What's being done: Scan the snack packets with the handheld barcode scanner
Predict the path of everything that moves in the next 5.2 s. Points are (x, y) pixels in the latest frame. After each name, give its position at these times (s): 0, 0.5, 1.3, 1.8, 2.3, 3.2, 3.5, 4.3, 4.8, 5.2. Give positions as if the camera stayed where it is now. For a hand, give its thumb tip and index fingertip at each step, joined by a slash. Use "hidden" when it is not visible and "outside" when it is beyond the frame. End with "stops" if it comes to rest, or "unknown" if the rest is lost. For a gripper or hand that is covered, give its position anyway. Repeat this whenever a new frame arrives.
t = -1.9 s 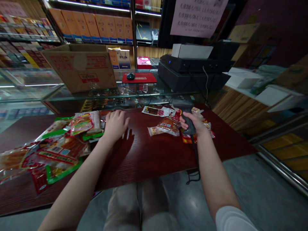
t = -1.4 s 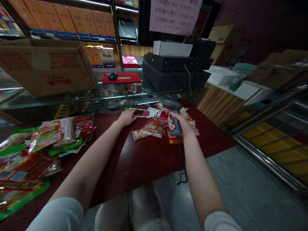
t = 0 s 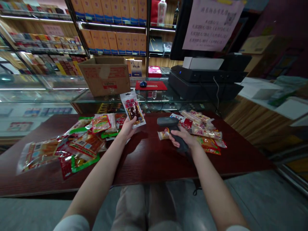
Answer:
handheld barcode scanner: (175, 133) (175, 134) (183, 132) (192, 129) (209, 124) (204, 127) (184, 131) (172, 139) (175, 137) (175, 136)
white and red snack packet: (133, 109) (134, 111) (109, 117) (103, 121) (100, 123) stops
red and clear spicy strip packet: (185, 124) (185, 124) (185, 124) (185, 124) (185, 124) (166, 113) (143, 113) (140, 117) (133, 121) (150, 129)
left hand: (139, 116)/(140, 111) (139, 118)/(141, 112) (119, 119)/(113, 114) (123, 118)/(115, 117) (161, 125)/(158, 123) (154, 117)/(152, 113) (137, 117)/(138, 115) (137, 117)/(139, 115) (133, 121)/(130, 115) (143, 126)/(143, 114)
right hand: (172, 131)/(170, 131) (170, 134)/(171, 136) (179, 128)/(173, 127) (188, 124)/(187, 127) (206, 119)/(206, 124) (201, 123)/(200, 128) (180, 129)/(176, 129) (167, 137)/(167, 138) (170, 134)/(170, 135) (170, 135)/(169, 135)

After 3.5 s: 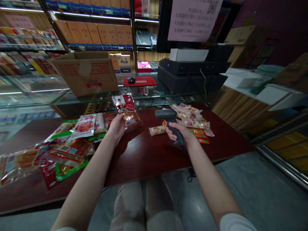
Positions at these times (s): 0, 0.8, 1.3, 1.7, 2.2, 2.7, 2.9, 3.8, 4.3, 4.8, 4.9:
handheld barcode scanner: (173, 126) (162, 134) (165, 132) (165, 131) (168, 131) (190, 118) (201, 112) (190, 119) (199, 115) (163, 123) (161, 123)
red and clear spicy strip packet: (127, 111) (124, 115) (119, 120) (134, 126) (120, 123) (106, 134) (106, 134) (126, 130) stops
wrapped nougat bar: (159, 130) (159, 130) (159, 130) (159, 130) (159, 130) (159, 130) (159, 130) (163, 129) (154, 131) (125, 106) (123, 107)
wrapped nougat bar: (197, 124) (197, 124) (197, 124) (197, 124) (197, 124) (197, 124) (197, 124) (177, 123) (172, 124) hidden hidden
left hand: (126, 115)/(127, 113) (126, 115)/(128, 113) (122, 119)/(119, 114) (133, 124)/(132, 112) (133, 129)/(127, 126) (126, 131)/(120, 132) (128, 131)/(121, 131) (156, 135)/(156, 130) (144, 135)/(148, 128) (124, 115)/(129, 112) (123, 115)/(127, 112)
right hand: (169, 124)/(165, 125) (157, 133)/(157, 134) (160, 130)/(160, 131) (160, 130)/(160, 131) (162, 130)/(161, 129) (185, 114)/(185, 116) (196, 109)/(197, 109) (186, 118)/(185, 116) (193, 113)/(191, 112) (159, 121)/(158, 120) (158, 122)/(155, 121)

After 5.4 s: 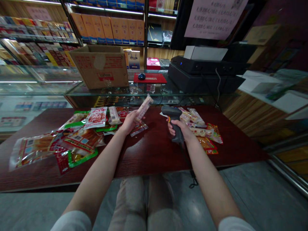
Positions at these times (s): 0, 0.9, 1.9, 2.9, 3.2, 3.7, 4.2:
handheld barcode scanner: (175, 123) (174, 124) (176, 123) (214, 121) (216, 123) (207, 125) (178, 124)
wrapped nougat bar: (144, 108) (141, 109) (125, 117) (127, 128) stops
wrapped nougat bar: hidden hidden hidden (180, 124) (180, 124) (157, 112) (143, 111)
left hand: (139, 112)/(142, 112) (139, 113)/(140, 110) (145, 127)/(137, 119) (173, 127)/(170, 117) (173, 128)/(171, 124) (149, 112)/(152, 115) (133, 110)/(136, 114)
right hand: (171, 121)/(168, 120) (167, 123)/(166, 121) (169, 121)/(169, 120) (210, 118)/(206, 118) (213, 119)/(207, 118) (203, 121)/(199, 121) (171, 122)/(169, 122)

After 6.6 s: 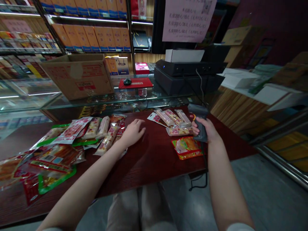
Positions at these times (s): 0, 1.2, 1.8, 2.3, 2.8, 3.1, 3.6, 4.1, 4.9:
handheld barcode scanner: (200, 122) (183, 124) (158, 131) (157, 133) (160, 131) (160, 130) (163, 129) (194, 124) (201, 129)
wrapped nougat bar: (165, 117) (132, 115) (124, 122) (125, 123) (96, 116) (97, 123) (98, 122) (99, 126) (99, 126)
left hand: (145, 128)/(146, 122) (124, 127)/(129, 114) (116, 133)/(120, 121) (117, 133)/(120, 121) (98, 126)/(95, 118) (100, 129)/(91, 127) (108, 128)/(100, 117) (149, 127)/(149, 124) (154, 117)/(150, 118)
right hand: (195, 118)/(192, 117) (177, 120)/(175, 120) (151, 130)/(151, 131) (150, 133)/(151, 133) (153, 130)/(152, 128) (153, 129)/(152, 128) (157, 127)/(156, 125) (188, 121)/(189, 122) (198, 125)/(195, 125)

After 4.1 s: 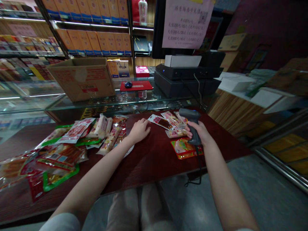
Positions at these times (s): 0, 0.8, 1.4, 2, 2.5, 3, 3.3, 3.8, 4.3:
handheld barcode scanner: (193, 125) (199, 130) (169, 127) (154, 129) (155, 132) (156, 131) (156, 131) (170, 124) (200, 128)
white and red snack packet: (160, 121) (159, 118) (134, 122) (118, 123) (118, 122) (116, 121) (95, 122) (84, 126) (87, 134)
left hand: (149, 128)/(150, 125) (154, 118)/(150, 120) (133, 122)/(132, 124) (109, 122)/(113, 122) (111, 124)/(114, 126) (108, 124)/(111, 125) (88, 123)/(94, 120) (101, 133)/(91, 131) (163, 123)/(165, 115)
right hand: (186, 122)/(188, 123) (196, 127)/(193, 127) (164, 123)/(161, 122) (148, 128)/(146, 127) (148, 131)/(149, 132) (149, 130)/(148, 129) (149, 130)/(148, 129) (164, 122)/(163, 120) (195, 124)/(193, 124)

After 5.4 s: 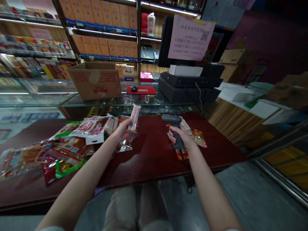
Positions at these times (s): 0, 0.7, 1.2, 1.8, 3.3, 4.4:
handheld barcode scanner: (175, 130) (159, 133) (160, 132) (196, 124) (161, 127) (159, 131)
wrapped nougat bar: hidden (122, 119) (122, 117) (104, 118) (100, 122) (100, 122)
wrapped nougat bar: (180, 134) (180, 134) (180, 134) (180, 134) (136, 117) (130, 114)
right hand: (170, 127)/(169, 126) (153, 131)/(152, 133) (155, 131)/(153, 131) (192, 120)/(189, 121) (156, 124)/(156, 125) (153, 130)/(153, 132)

